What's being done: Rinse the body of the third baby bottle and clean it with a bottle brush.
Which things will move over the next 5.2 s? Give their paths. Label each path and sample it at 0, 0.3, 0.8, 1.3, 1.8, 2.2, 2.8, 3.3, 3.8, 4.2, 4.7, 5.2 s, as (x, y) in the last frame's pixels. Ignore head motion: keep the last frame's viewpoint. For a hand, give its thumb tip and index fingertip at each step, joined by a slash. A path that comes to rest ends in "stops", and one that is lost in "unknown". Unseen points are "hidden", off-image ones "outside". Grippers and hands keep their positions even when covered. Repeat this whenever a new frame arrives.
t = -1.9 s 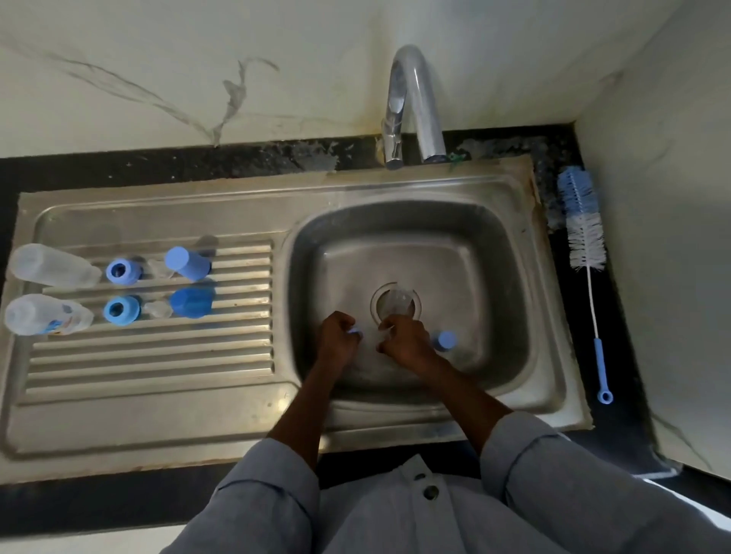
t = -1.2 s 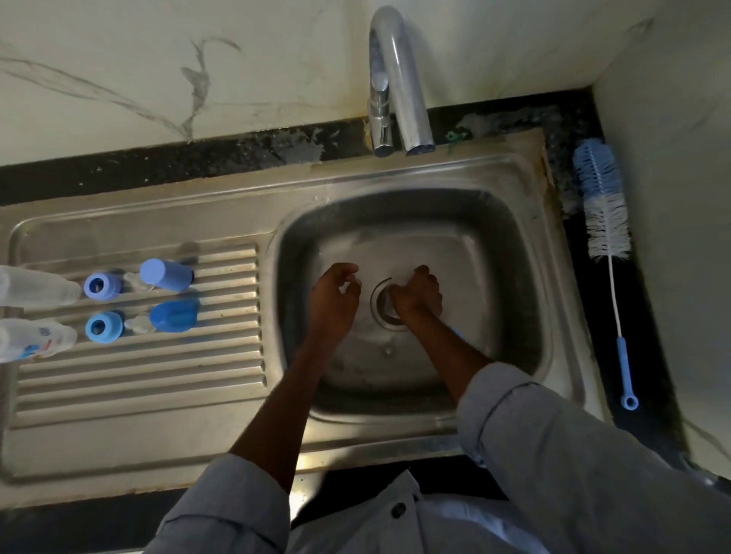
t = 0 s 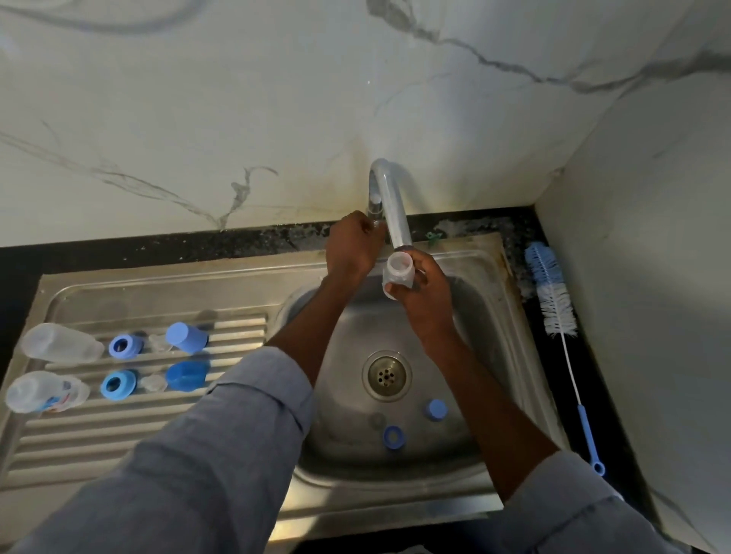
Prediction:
small clear baby bottle body: (397, 275) (391, 281) (387, 281) (392, 278) (388, 289) (376, 267) (416, 259) (388, 266) (394, 287) (406, 300) (416, 365) (440, 371)
chrome tap handle: (376, 219) (373, 234) (374, 233) (375, 234) (375, 235) (375, 234) (375, 233) (376, 233) (375, 226) (377, 235) stops
left hand: (381, 224)/(374, 235) (355, 248)/(365, 251) (350, 248)/(361, 247) (348, 248)/(360, 246) (350, 244)/(361, 246) (355, 242)/(359, 247) (353, 240)/(364, 248) (355, 240)/(361, 246) (367, 243)/(375, 240) (359, 254)/(369, 247) (366, 342)/(376, 339) (439, 358)/(438, 343)
right hand: (386, 283)/(401, 257) (383, 296)/(395, 263) (383, 295)/(389, 263) (378, 291)/(392, 264) (375, 275)/(394, 256) (377, 260)/(401, 246) (427, 252)/(425, 244) (372, 283)/(396, 252) (378, 304)/(399, 261) (386, 314)/(420, 279) (389, 383)/(425, 339) (421, 396)/(444, 333)

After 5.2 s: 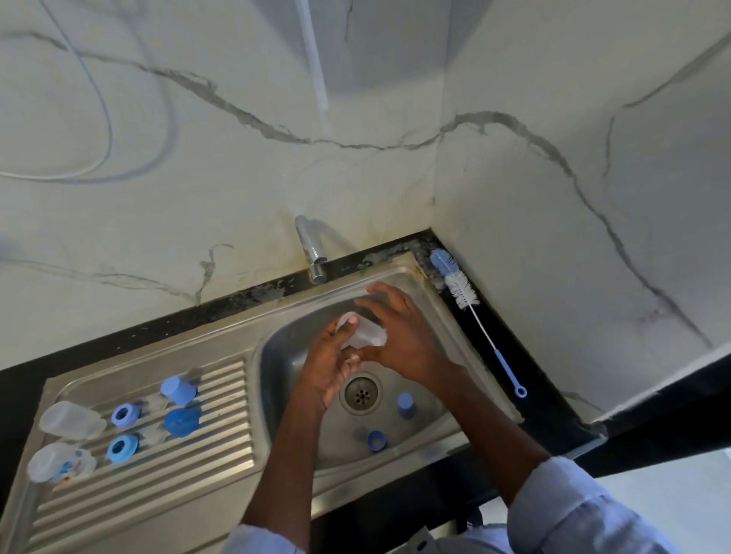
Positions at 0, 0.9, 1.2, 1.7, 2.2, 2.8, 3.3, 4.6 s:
small clear baby bottle body: (362, 331) (320, 326) (258, 330) (277, 322) (280, 317) (278, 317) (283, 315) (258, 315)
blue and white bottle brush: (474, 312) (417, 310) (377, 337) (354, 336) (356, 331) (357, 332) (360, 331) (353, 335)
left hand: (357, 321)/(361, 319) (297, 315)/(314, 324) (233, 314)/(256, 331) (274, 309)/(277, 321) (261, 313)/(271, 316) (256, 317)/(267, 320) (263, 308)/(273, 316) (248, 305)/(251, 311)
right hand: (354, 354)/(359, 306) (450, 336)/(437, 323) (418, 352)/(402, 339) (388, 347)/(375, 337) (393, 338)/(378, 329) (391, 341)/(379, 333) (395, 340)/(382, 330) (382, 345)/(373, 339)

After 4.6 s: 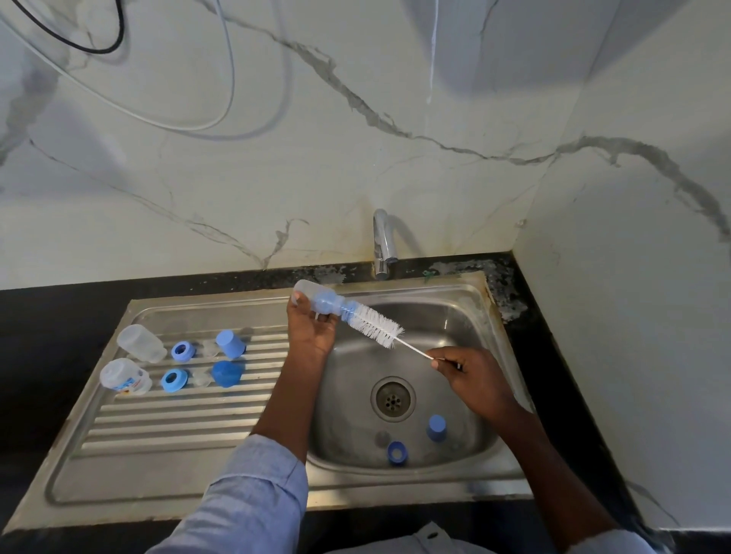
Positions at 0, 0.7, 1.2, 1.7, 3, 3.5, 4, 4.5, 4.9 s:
small clear baby bottle body: (319, 298) (285, 312) (331, 332) (338, 332) (348, 332) stops
blue and white bottle brush: (403, 343) (431, 345) (380, 337) (382, 342) (390, 330) (380, 346) (394, 328) (395, 328) (385, 343)
left hand: (314, 288)/(312, 291) (276, 303)/(283, 306) (327, 311)/(343, 305) (333, 311)/(353, 307) (345, 308)/(365, 311) stops
right hand: (432, 364)/(425, 355) (462, 365)/(451, 352) (417, 365)/(403, 345) (419, 364)/(408, 345) (420, 362)/(410, 340) (416, 368)/(404, 348) (424, 361)/(412, 340) (423, 364)/(413, 342) (419, 370)/(410, 350)

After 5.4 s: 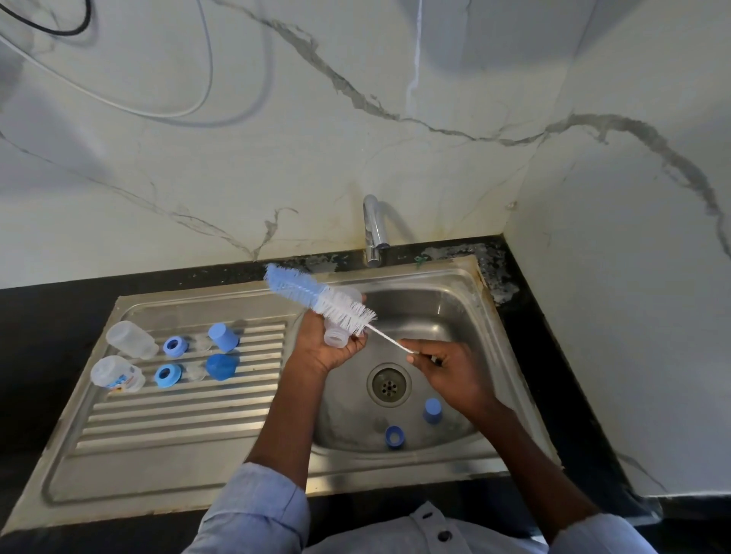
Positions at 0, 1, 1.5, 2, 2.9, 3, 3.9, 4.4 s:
small clear baby bottle body: (340, 319) (350, 329) (357, 336) (334, 313) (317, 302) (340, 302) (341, 315) (338, 298)
blue and white bottle brush: (378, 331) (401, 322) (384, 326) (403, 315) (375, 320) (375, 304) (372, 311) (376, 313)
left hand: (335, 296)/(355, 300) (374, 338)/(349, 299) (378, 341)/(367, 313) (329, 308)/(330, 306) (337, 305)/(326, 296) (350, 310)/(334, 298) (338, 306)/(356, 328) (334, 289)/(331, 293)
right hand: (410, 358)/(400, 338) (434, 346)/(421, 327) (419, 345)/(406, 328) (428, 354)/(412, 337) (412, 358)/(390, 331) (408, 338)/(387, 321) (402, 342)/(385, 332) (404, 348)/(390, 334)

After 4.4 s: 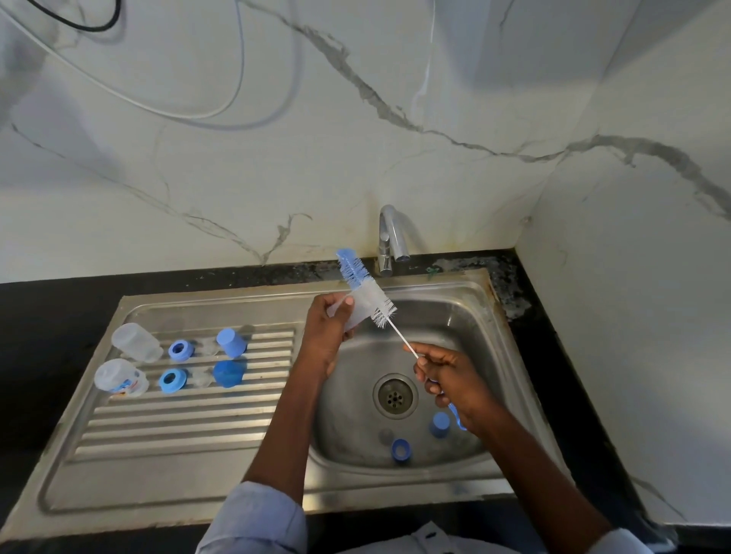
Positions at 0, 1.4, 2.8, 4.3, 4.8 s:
small clear baby bottle body: (354, 308) (353, 315) (370, 320) (424, 326) (409, 296)
blue and white bottle brush: (393, 326) (397, 321) (414, 336) (535, 346) (535, 346)
left hand: (351, 300)/(346, 304) (363, 325)/(344, 309) (375, 344)/(356, 322) (430, 342)/(414, 338) (369, 285)/(370, 287)
right hand: (420, 363)/(406, 348) (434, 354)/(414, 338) (433, 372)/(415, 361) (442, 330)/(446, 323) (395, 306)/(407, 283)

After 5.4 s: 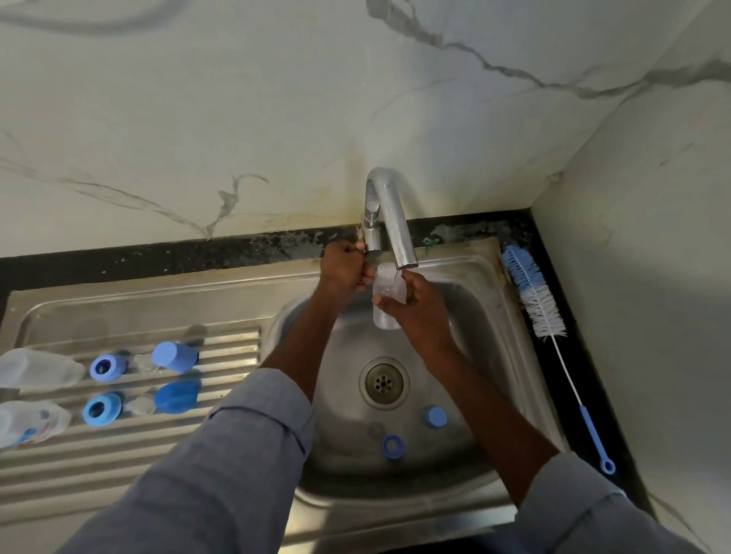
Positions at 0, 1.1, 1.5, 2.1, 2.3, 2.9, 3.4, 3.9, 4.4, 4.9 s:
small clear baby bottle body: (389, 297) (411, 307) (407, 291) (389, 294) (385, 293) (393, 290) (390, 298) (375, 267) (398, 290) (414, 295)
left hand: (351, 253)/(363, 258) (353, 258)/(364, 254) (352, 258)/(365, 256) (350, 259)/(364, 254) (350, 260)/(363, 257) (350, 255)/(363, 257) (354, 256)/(366, 258) (361, 269)/(363, 264) (350, 257)/(364, 257) (367, 250)/(366, 260)
right hand: (372, 299)/(392, 276) (395, 317)/(403, 284) (392, 303)/(407, 269) (382, 313)/(397, 276) (383, 314)/(397, 278) (379, 302)/(397, 260) (387, 292)/(399, 269) (355, 282)/(380, 246) (390, 307)/(411, 274) (402, 321)/(418, 276)

